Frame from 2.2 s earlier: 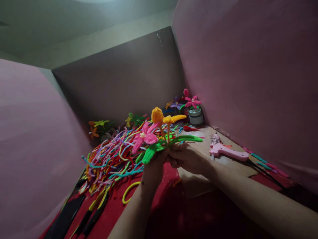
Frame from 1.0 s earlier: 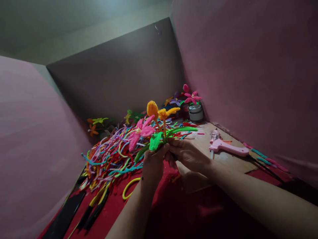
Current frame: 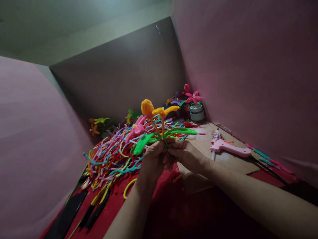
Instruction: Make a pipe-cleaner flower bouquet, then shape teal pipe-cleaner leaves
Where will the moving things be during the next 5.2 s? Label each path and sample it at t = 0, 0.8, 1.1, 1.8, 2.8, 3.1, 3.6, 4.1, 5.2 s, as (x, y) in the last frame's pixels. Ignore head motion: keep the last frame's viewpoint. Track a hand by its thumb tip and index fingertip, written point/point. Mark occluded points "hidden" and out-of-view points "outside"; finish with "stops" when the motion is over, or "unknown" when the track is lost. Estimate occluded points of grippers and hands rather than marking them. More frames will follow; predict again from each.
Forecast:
left hand: (163, 142)/(173, 142) (164, 145)/(172, 148) (167, 148)/(170, 155) (166, 146)/(168, 156) unknown
right hand: (167, 150)/(167, 159) (165, 153)/(167, 163) (165, 152)/(168, 161) (165, 149)/(173, 159) (166, 146)/(171, 158) (165, 149)/(169, 158) (167, 147)/(166, 148) stops

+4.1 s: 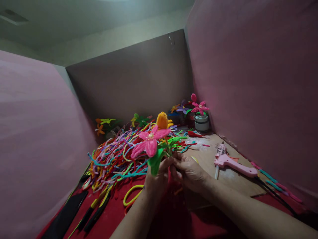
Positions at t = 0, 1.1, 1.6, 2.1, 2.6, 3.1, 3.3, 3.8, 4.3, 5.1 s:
pink and orange pipe-cleaner flower bouquet: (160, 141) (162, 141) (160, 144) (161, 146) (161, 147) (157, 143) (146, 139) (149, 146) (150, 146) (155, 147)
small yellow tape roll with white hub: (194, 161) (194, 161) (194, 161) (194, 161) (194, 161) (194, 161) (194, 161) (189, 164) (180, 155) (184, 166)
left hand: (173, 156)/(176, 167) (177, 158)/(180, 157) (174, 160)/(179, 167) (176, 161)/(177, 171) unknown
right hand: (173, 158)/(173, 162) (174, 158)/(171, 160) (174, 161)/(173, 165) (174, 162)/(174, 164) (173, 163)/(170, 160) (173, 161)/(169, 159) (186, 157)/(183, 155) (190, 167)/(184, 165) (179, 163)/(176, 151) (174, 160)/(170, 157)

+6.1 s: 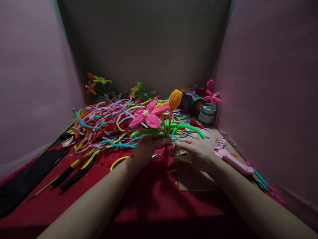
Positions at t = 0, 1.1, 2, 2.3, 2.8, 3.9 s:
pink and orange pipe-cleaner flower bouquet: (163, 123) (171, 129) (172, 128) (173, 129) (172, 129) (179, 128)
left hand: (170, 142)/(172, 142) (177, 147)/(177, 150) (176, 149)/(179, 151) (178, 151)/(179, 153) (177, 151)/(178, 155) (174, 148)/(178, 149)
right hand: (176, 145)/(175, 152) (176, 143)/(177, 155) (176, 143)/(177, 147) (177, 144)/(177, 146) (177, 142)/(171, 143) (175, 145)/(173, 140)

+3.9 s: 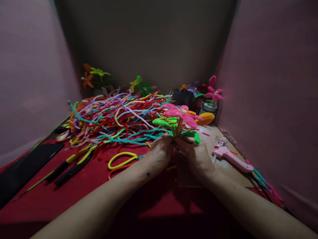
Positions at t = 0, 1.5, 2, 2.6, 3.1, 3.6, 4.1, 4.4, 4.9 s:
left hand: (174, 144)/(178, 146) (179, 139)/(178, 149) (182, 142)/(183, 150) (179, 143)/(178, 150) (177, 141)/(181, 142) (170, 140)/(170, 140) (171, 141)/(172, 145) (173, 144)/(173, 145) (173, 136)/(174, 133)
right hand: (176, 141)/(174, 136) (178, 140)/(176, 140) (179, 138)/(179, 143) (180, 142)/(179, 147) (181, 136)/(177, 140) (178, 138)/(172, 142) (177, 137)/(175, 134) (177, 138)/(176, 136) (176, 138)/(174, 138)

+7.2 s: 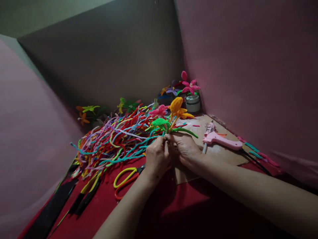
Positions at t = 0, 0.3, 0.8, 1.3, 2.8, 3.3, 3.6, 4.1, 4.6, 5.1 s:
pink and orange pipe-cleaner flower bouquet: (169, 121) (169, 122) (168, 120) (168, 120) (166, 118) (162, 119) (162, 121) (167, 122) (160, 122) (162, 125)
left hand: (165, 142)/(167, 148) (165, 142)/(165, 145) (168, 135)/(169, 137) (164, 136)/(163, 134) (162, 139)/(161, 135) (160, 142)/(155, 139) (158, 142)/(156, 141) (161, 140)/(163, 141) (160, 139)/(157, 143) (160, 141)/(162, 146)
right hand: (166, 133)/(168, 136) (165, 133)/(167, 135) (168, 132)/(166, 132) (166, 133)/(165, 134) (165, 134)/(162, 135) (163, 137)/(167, 139) (163, 137)/(164, 141) (165, 136)/(167, 143) (160, 138)/(159, 144) (164, 139)/(167, 143)

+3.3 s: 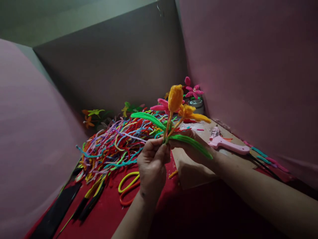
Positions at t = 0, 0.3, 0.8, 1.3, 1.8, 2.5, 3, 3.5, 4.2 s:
pink and orange pipe-cleaner flower bouquet: (170, 122) (170, 125) (174, 126) (167, 125) (169, 128) (173, 127) (171, 128) (170, 129) (167, 126)
left hand: (168, 146)/(163, 142) (167, 145)/(164, 144) (168, 143)/(170, 144) (167, 142)/(165, 147) (167, 144)/(170, 150) (169, 142)/(171, 147) (170, 147)/(170, 151) (169, 143)/(172, 151) (171, 143)/(170, 148)
right hand: (171, 140)/(175, 143) (171, 141)/(172, 144) (173, 139)/(175, 146) (168, 141)/(167, 148) (172, 143)/(174, 146) (174, 141)/(176, 149) (175, 140)/(174, 145) (170, 141)/(174, 149) (170, 141)/(169, 146)

